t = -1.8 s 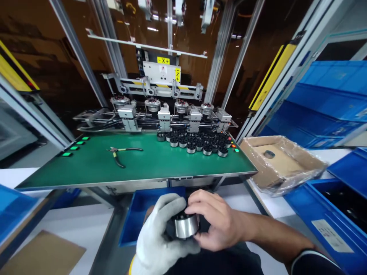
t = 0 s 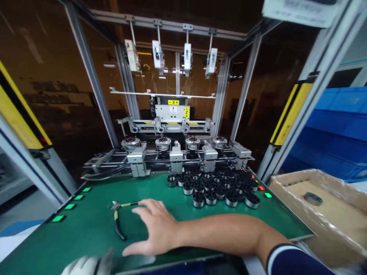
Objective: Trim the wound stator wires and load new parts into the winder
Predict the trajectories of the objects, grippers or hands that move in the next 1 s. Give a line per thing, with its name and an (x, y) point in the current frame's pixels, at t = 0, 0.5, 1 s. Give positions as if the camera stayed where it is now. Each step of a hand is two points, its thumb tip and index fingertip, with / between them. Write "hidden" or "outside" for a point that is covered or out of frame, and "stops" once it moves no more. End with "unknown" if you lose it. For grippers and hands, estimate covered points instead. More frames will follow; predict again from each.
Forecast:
yellow-black wire cutters: (119, 212) (119, 212) (143, 206)
right hand: (124, 269)/(134, 213) (125, 234)/(130, 220) (145, 215)/(142, 223)

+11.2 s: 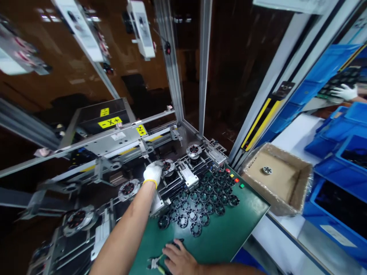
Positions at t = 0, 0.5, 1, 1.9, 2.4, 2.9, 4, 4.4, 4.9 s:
copper-wound stator: (78, 218) (78, 218) (78, 218) (84, 218) (83, 217) outside hidden hidden hidden
copper-wound stator: (128, 188) (128, 188) (128, 188) (128, 190) (117, 189) outside hidden hidden outside

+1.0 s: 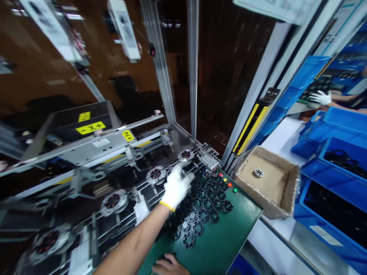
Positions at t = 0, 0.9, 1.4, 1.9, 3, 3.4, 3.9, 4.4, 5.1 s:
copper-wound stator: (49, 240) (56, 240) (56, 239) outside hidden hidden hidden outside outside
copper-wound stator: (113, 201) (113, 203) (98, 203) outside hidden hidden outside stops
copper-wound stator: (155, 174) (155, 174) (155, 174) (155, 174) (157, 174) (157, 174) (159, 173) (151, 177) outside
copper-wound stator: (186, 154) (186, 154) (186, 154) (186, 154) (185, 155) (185, 154) (183, 149) outside outside
left hand: (189, 174)/(186, 165) (67, 247)/(58, 246) (68, 243)/(60, 244) outside (165, 177)/(156, 177) (165, 178)/(157, 179) (165, 177)/(160, 177) (157, 176)/(154, 173) outside

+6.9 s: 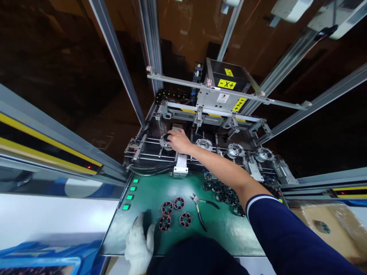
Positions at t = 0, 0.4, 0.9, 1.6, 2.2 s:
unwound steel stator with black insulator: hidden hidden hidden (214, 145) (205, 142)
right hand: (168, 143)/(166, 142) (182, 169)/(172, 162) (228, 206)/(225, 198) (208, 153)/(205, 151) (204, 146)/(203, 146)

